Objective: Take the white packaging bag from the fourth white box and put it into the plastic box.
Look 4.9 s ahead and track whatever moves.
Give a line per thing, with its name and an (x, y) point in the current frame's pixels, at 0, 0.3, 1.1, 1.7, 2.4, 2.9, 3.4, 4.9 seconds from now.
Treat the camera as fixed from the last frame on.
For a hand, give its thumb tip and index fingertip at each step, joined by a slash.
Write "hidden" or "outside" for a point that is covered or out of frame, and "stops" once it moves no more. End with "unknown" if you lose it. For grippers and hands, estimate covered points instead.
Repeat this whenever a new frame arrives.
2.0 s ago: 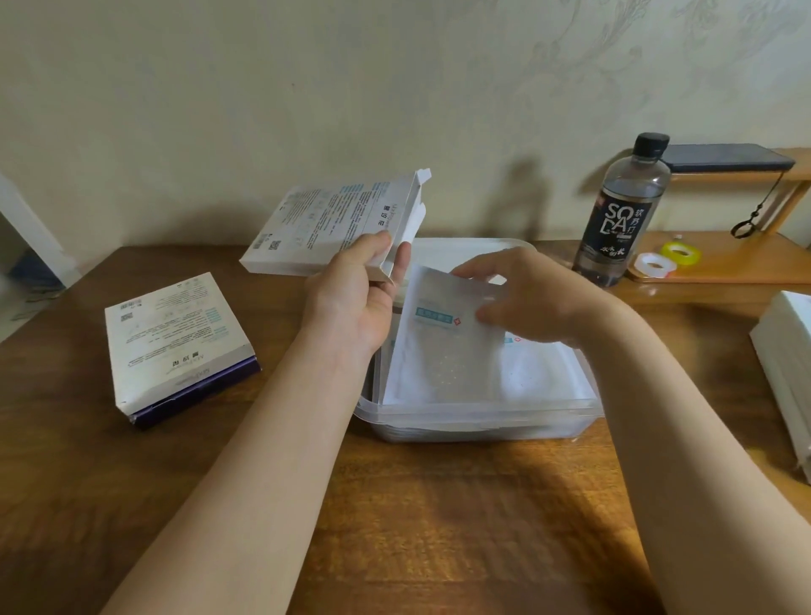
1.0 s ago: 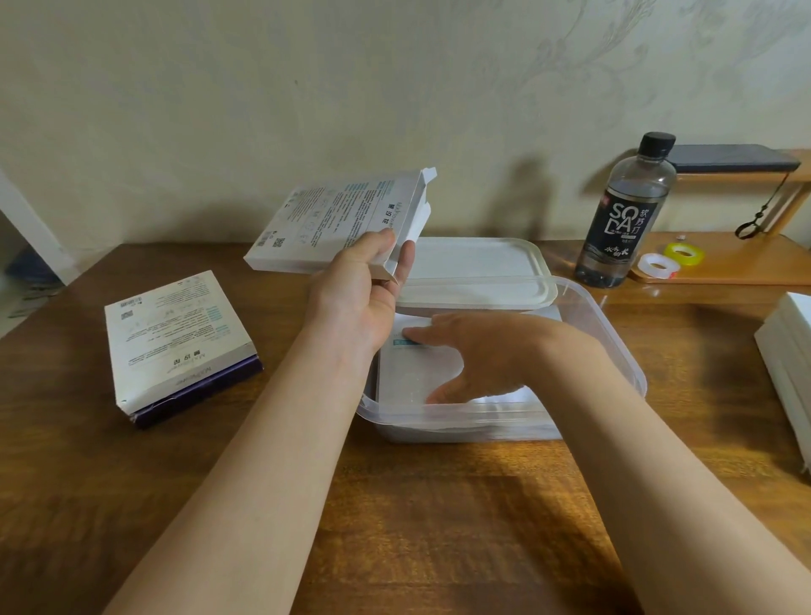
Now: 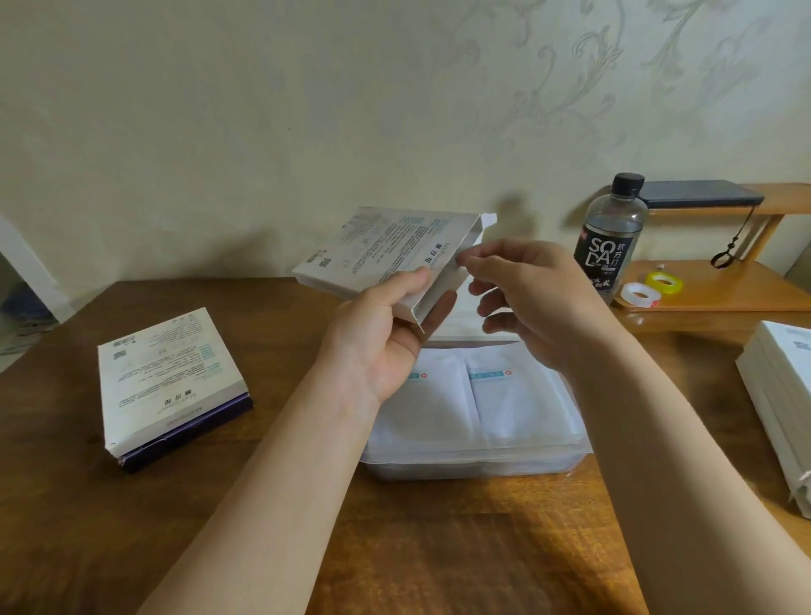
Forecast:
white cardboard box with printed text: (390, 256) (414, 259) (351, 260) (331, 266) (361, 265) (364, 268) (366, 269) (359, 258)
white sachet with teal label: hidden hidden (430, 281) (501, 274) (506, 379) (503, 396) (506, 400) (518, 398)
left hand: (433, 276)/(416, 247) (453, 295)/(452, 271) (405, 281)/(387, 262) (381, 277)/(359, 257) (405, 285)/(387, 264) (410, 289)/(392, 267) (410, 289)/(391, 267) (415, 283)/(401, 267)
right hand: (469, 263)/(458, 268) (462, 271)/(472, 281) (468, 289)/(460, 217) (529, 244)/(532, 242) (510, 335)/(493, 303) (513, 434)/(493, 363) (512, 436)/(473, 348) (478, 267)/(469, 271)

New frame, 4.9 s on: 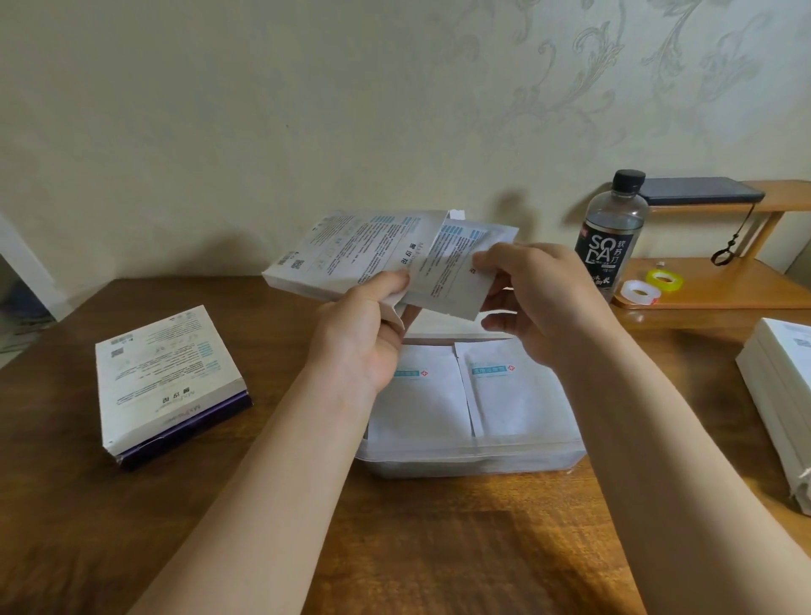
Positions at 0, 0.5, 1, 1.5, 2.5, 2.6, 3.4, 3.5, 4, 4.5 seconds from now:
white cardboard box with printed text: (359, 255) (362, 258) (312, 255) (319, 252) (345, 252) (353, 253) (379, 223) (377, 226) (362, 251) (340, 259)
white sachet with teal label: (454, 268) (456, 269) (462, 289) (435, 387) (417, 399) stops
white sachet with teal label: hidden hidden hidden hidden hidden hidden hidden hidden (437, 283) (466, 272)
left hand: (415, 280)/(401, 263) (408, 279)/(395, 261) (365, 266)/(344, 246) (369, 262)/(345, 245) (391, 269)/(365, 248) (397, 270)/(370, 248) (430, 291)/(414, 254) (430, 291)/(412, 255) (412, 285)/(395, 260) (395, 289)/(377, 269)
right hand: (478, 264)/(469, 268) (488, 276)/(486, 201) (490, 266)/(490, 264) (462, 369)/(444, 318) (422, 432)/(391, 354) (424, 424)/(400, 354) (450, 292)/(443, 295) (452, 293)/(452, 294) (438, 262)/(438, 274) (513, 240)/(483, 224)

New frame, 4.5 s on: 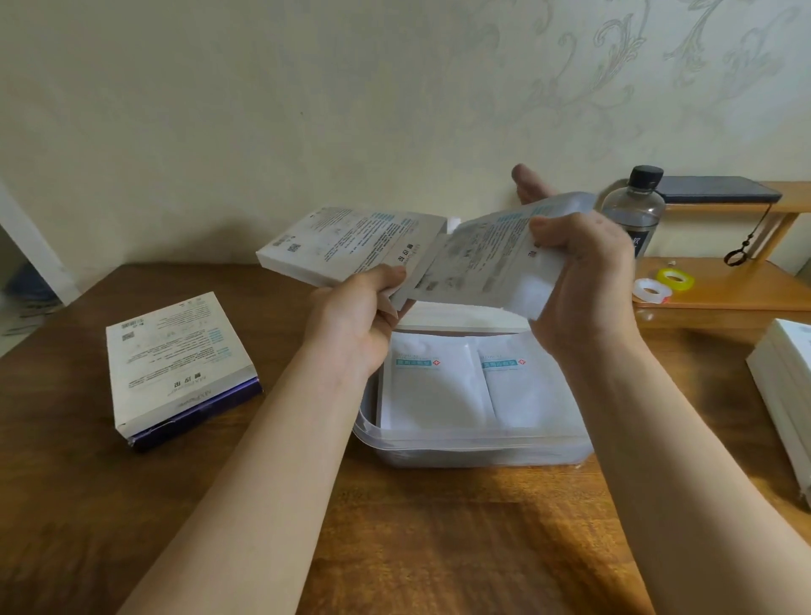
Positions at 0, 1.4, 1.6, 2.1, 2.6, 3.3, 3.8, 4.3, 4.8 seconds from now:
white cardboard box with printed text: (355, 247) (361, 244) (363, 243) (364, 242) (389, 230) (356, 244) (296, 222) (318, 222) (332, 225)
white sachet with teal label: (494, 260) (518, 387) (519, 388) (515, 386) (529, 380) stops
white sachet with teal label: hidden hidden hidden hidden hidden (470, 257) (467, 308) (436, 374) (433, 384)
left hand: (409, 280)/(391, 258) (420, 277)/(391, 253) (421, 278)/(393, 253) (422, 280)/(393, 253) (436, 280)/(420, 246) (400, 275)/(382, 249) (366, 260)/(339, 236) (384, 264)/(349, 234) (394, 268)/(361, 234)
right hand: (533, 232)/(502, 215) (513, 427)/(486, 341) (515, 429)/(483, 344) (507, 433)/(484, 343) (453, 282)/(460, 302) (509, 229)/(497, 225) (483, 286)/(481, 264) (442, 356)/(436, 333) (404, 415)/(398, 335)

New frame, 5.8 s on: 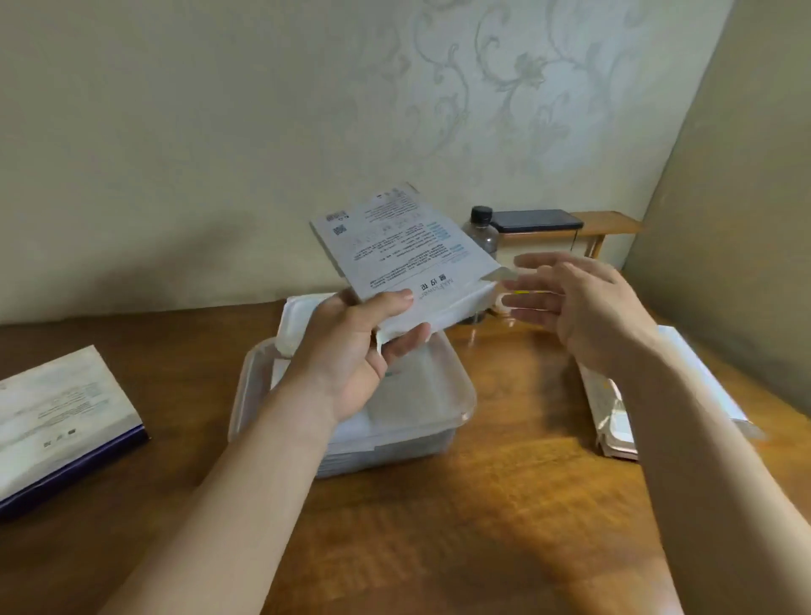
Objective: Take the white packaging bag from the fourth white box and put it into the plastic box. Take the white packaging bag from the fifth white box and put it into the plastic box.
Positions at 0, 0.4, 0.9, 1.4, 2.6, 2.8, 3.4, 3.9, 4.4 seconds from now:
white cardboard box with printed text: (405, 254) (640, 321) (658, 348) (650, 361) hidden hidden hidden (595, 328) (595, 328)
white cardboard box with printed text: (53, 421) hidden hidden hidden (50, 416) (39, 418) (76, 373) (292, 286) (316, 291)
left hand: (412, 297)/(408, 265) (635, 314)/(600, 315) (643, 344)/(632, 364) (628, 357)/(622, 380) outside outside (6, 396)/outside (287, 321)/(283, 285) (318, 319)/(316, 287)
right hand: (536, 275)/(513, 268) (734, 327)/(711, 318) (736, 364)/(720, 372) (732, 379)/(710, 386) (88, 392)/(90, 387) (89, 402)/(93, 397) (135, 349)/(135, 337) (347, 304)/(325, 286) (344, 312)/(331, 306)

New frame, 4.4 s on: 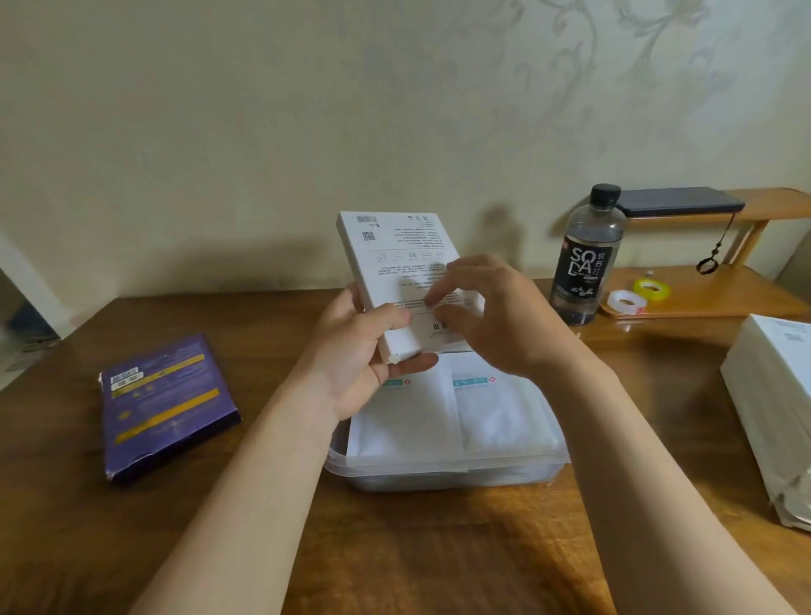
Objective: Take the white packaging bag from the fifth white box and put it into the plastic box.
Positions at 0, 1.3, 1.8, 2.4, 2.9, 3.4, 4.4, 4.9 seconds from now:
white cardboard box with printed text: (408, 281) (400, 278) (395, 281) (357, 269) (358, 273) (378, 255) (410, 285) (412, 286)
left hand: (411, 315)/(410, 279) (406, 315)/(404, 273) (398, 307)/(400, 277) (372, 294)/(363, 263) (370, 294)/(365, 268) (383, 288)/(374, 246) (381, 277)/(399, 277) (384, 287)/(402, 286)
right hand: (440, 309)/(426, 301) (427, 309)/(420, 298) (440, 295)/(433, 299) (437, 307)/(434, 310) (439, 299)/(439, 309) (447, 291)/(445, 256) (484, 298)/(464, 266) (484, 249)/(474, 248)

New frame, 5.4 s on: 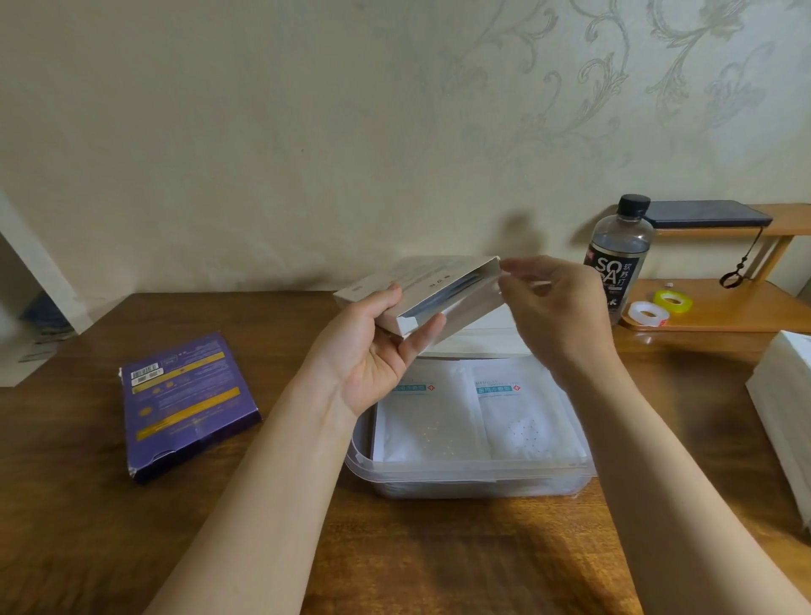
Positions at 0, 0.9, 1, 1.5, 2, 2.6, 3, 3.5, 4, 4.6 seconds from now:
white cardboard box with printed text: (421, 292) (376, 268) (387, 266) (417, 268) (401, 270) (369, 277) (382, 283) (365, 275) stops
white sachet with teal label: hidden hidden hidden hidden (457, 307) (449, 303) (446, 310) (552, 291) (523, 387) (516, 413)
left hand: (410, 289)/(420, 287) (397, 289)/(396, 257) (406, 292)/(400, 255) (455, 307)/(446, 275) (444, 309)/(425, 281) (417, 307)/(398, 283) (418, 313)/(400, 289) (410, 315)/(388, 286) stops
right hand: (503, 273)/(495, 260) (433, 311)/(421, 314) (463, 291)/(446, 291) (463, 296)/(479, 308) (455, 281)/(483, 309) (509, 300)/(491, 284) (481, 300)/(470, 287) (577, 250)/(581, 249) (534, 336)/(518, 328) (470, 433)/(480, 377)

